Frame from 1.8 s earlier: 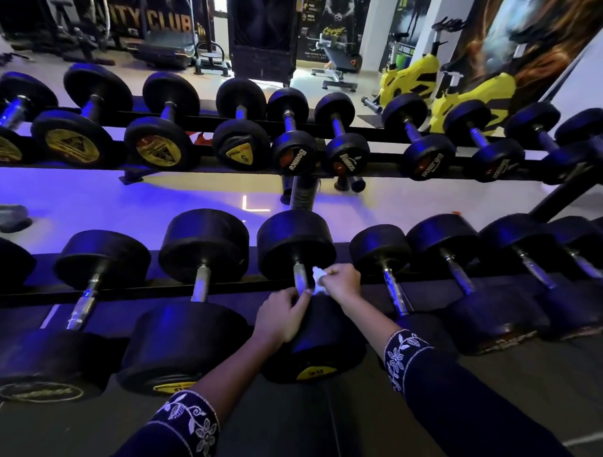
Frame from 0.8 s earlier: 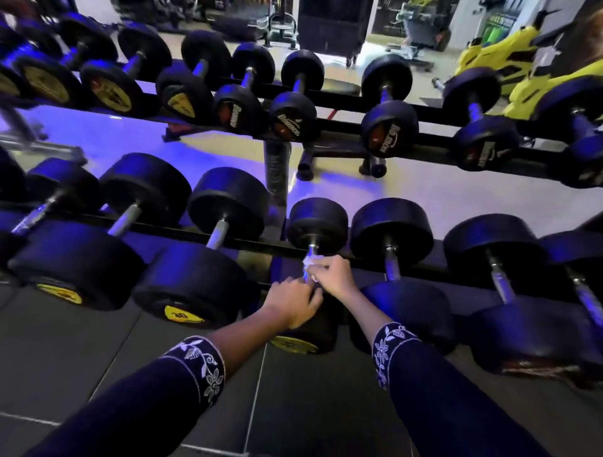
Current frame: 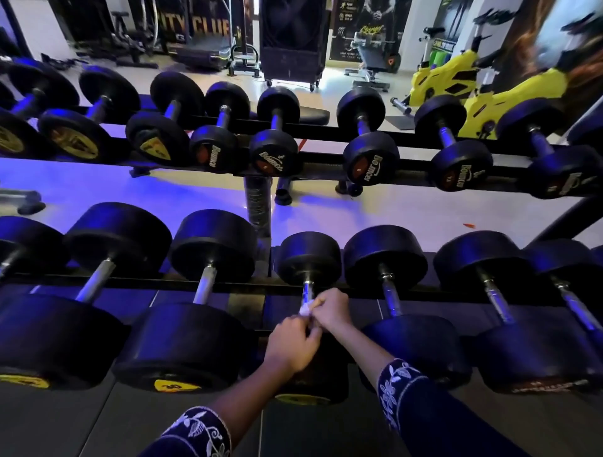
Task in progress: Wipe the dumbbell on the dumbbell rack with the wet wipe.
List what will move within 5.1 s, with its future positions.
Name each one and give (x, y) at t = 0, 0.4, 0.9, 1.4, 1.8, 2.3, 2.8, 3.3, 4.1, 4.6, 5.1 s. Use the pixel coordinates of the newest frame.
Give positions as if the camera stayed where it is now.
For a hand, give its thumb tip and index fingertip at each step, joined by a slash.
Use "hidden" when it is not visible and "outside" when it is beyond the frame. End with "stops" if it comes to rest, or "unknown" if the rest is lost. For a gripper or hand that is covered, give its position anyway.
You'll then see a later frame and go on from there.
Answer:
white wet wipe: (307, 308) (307, 307) (309, 312) (307, 321) (311, 309) (310, 314) (316, 318) (301, 286) (318, 308) (313, 303) (314, 302)
left hand: (319, 324)/(313, 329) (305, 318)/(301, 325) (301, 317)/(300, 323) (305, 326)/(296, 325) (306, 326)/(298, 323) (307, 327)/(299, 320) (308, 326)/(302, 319) (307, 325)/(303, 322) (304, 325)/(302, 328) (312, 325)/(308, 326) (322, 402)/(328, 340)
right hand: (305, 309)/(310, 310) (308, 311)/(312, 314) (307, 316)/(310, 319) (305, 325)/(310, 328) (321, 295)/(305, 302) (321, 294)/(302, 305) (317, 305)/(304, 309) (302, 284)/(309, 289) (318, 309)/(310, 309) (318, 294)/(306, 300) (311, 299)/(305, 298)

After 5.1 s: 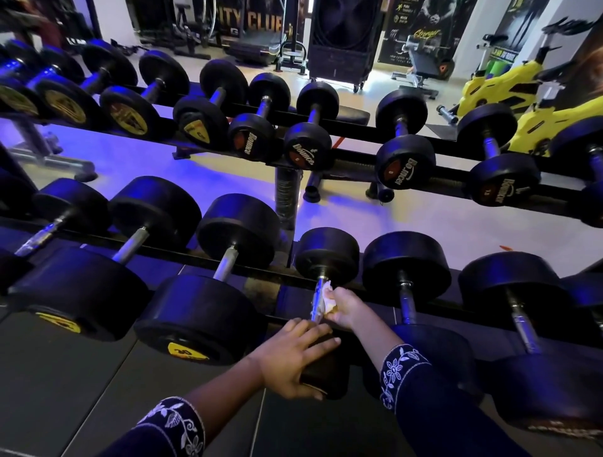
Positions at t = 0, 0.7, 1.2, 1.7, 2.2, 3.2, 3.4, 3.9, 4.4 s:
white wet wipe: (328, 298) (299, 288) (300, 289) (306, 307) (305, 307) (295, 288) (299, 278) (307, 284) (307, 302)
small black dumbbell with yellow label: (318, 301) (299, 297) stops
left hand: (321, 394)/(336, 336) (289, 385)/(281, 314) (268, 380)/(275, 319) (269, 377)/(272, 321) (272, 376)/(276, 321) (277, 383)/(276, 325) stops
right hand: (325, 294)/(319, 292) (291, 297)/(293, 298) (291, 294)/(300, 293) (300, 300)/(293, 301) (298, 307)/(290, 305) (289, 296)/(304, 294) (291, 283)/(303, 282) (300, 282)/(306, 284) (313, 298)/(298, 301)

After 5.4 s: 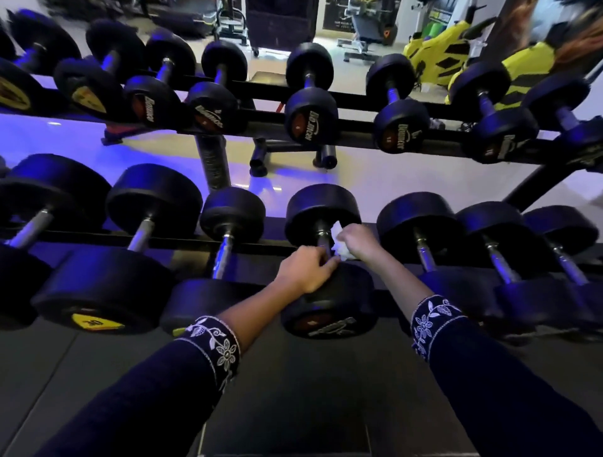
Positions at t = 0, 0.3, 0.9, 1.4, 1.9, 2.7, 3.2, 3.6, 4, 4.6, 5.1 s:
white wet wipe: (340, 242) (323, 254) (328, 255) (324, 252) (328, 253) (324, 246) (324, 248) (328, 247) (332, 247) (323, 237) (318, 240)
left hand: (338, 258)/(323, 271) (327, 255)/(321, 273) (323, 252)/(321, 267) (322, 251)/(319, 264) (322, 253)/(320, 265) (343, 251)/(333, 262) (344, 251)/(332, 261) (342, 251)/(332, 258) (345, 252)/(333, 264) (338, 249)/(331, 265) (338, 251)/(332, 265)
right hand: (340, 239)/(340, 245) (325, 258)/(332, 262) (329, 256)/(334, 259) (329, 253)/(332, 256) (333, 255)/(336, 255) (320, 239)/(323, 243) (312, 243)/(313, 245) unknown

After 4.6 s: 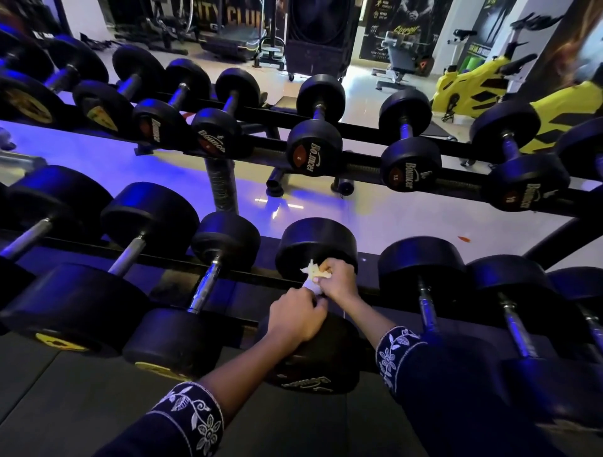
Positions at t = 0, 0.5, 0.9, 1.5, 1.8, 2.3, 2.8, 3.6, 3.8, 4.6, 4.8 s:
white wet wipe: (314, 276) (307, 279) (306, 276) (308, 288) (315, 283) (323, 294) (311, 286) (312, 276) (320, 297) stops
left hand: (322, 296)/(312, 312) (322, 297)/(313, 313) (321, 296)/(310, 314) (312, 298)/(306, 318) (315, 290)/(305, 311) (314, 291)/(307, 309) (312, 291)/(305, 308) (312, 291)/(306, 305) (313, 293)/(305, 311) (324, 303)/(312, 309) (335, 345)/(318, 308)
right hand: (315, 279)/(318, 273) (312, 284)/(310, 280) (309, 278)/(310, 276) (310, 295)/(313, 299) (328, 278)/(311, 275) (326, 300)/(321, 304) (318, 300)/(320, 299) (318, 280)/(317, 280) (333, 309)/(327, 311) (321, 290)/(312, 300) (322, 310)/(317, 305)

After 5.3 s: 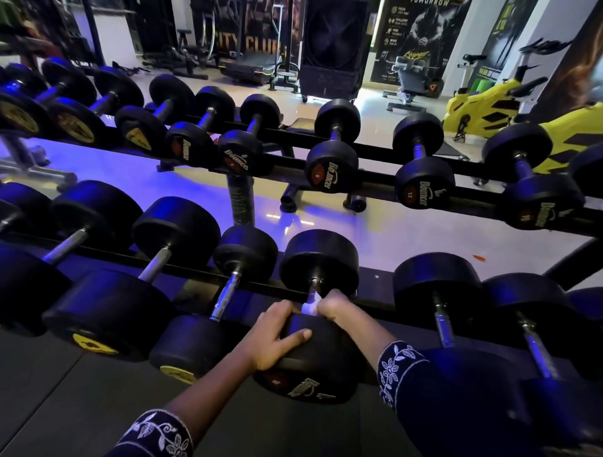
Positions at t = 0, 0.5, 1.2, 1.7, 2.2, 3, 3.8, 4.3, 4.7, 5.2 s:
white wet wipe: (312, 304) (301, 293) (302, 293) (311, 294) (309, 286) (303, 290) (353, 293) (463, 319) (449, 325) (446, 317)
left hand: (310, 331)/(300, 323) (294, 302)/(286, 315) (300, 299)/(296, 311) (304, 301)/(299, 315) (301, 299)/(297, 316) (300, 302)/(295, 317) (342, 306)/(333, 306) (489, 352)/(472, 354) (493, 353)/(474, 358) (484, 346)/(467, 353)
right hand: (312, 310)/(319, 309) (302, 299)/(305, 299) (309, 297)/(313, 305) (323, 308)/(316, 302) (325, 301)/(315, 295) (310, 294)/(311, 291) (352, 304)/(356, 296) (470, 334)/(468, 325) (455, 325)/(458, 334) (458, 316)/(456, 316)

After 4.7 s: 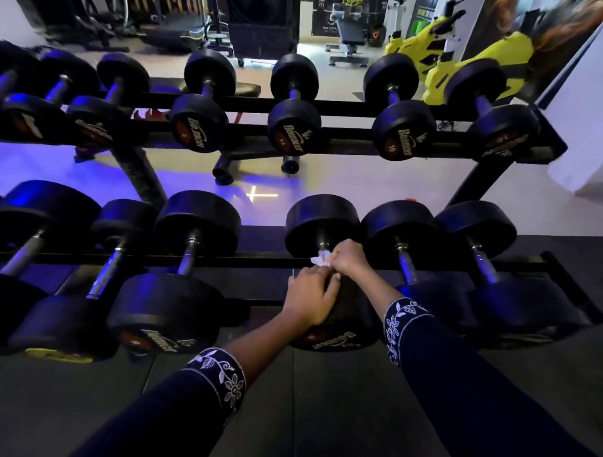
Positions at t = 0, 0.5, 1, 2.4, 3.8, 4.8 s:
white wet wipe: (321, 259) (323, 252) (321, 248) (323, 252) (335, 257) (323, 259)
left hand: (337, 274)/(331, 283) (334, 270)/(328, 279) (333, 267)/(324, 280) (336, 261)/(326, 278) stops
right hand: (326, 257)/(330, 265) (332, 249)/(333, 250) (331, 246)/(331, 246) (329, 255)/(335, 256) (332, 259)/(331, 266) (329, 261)/(335, 266)

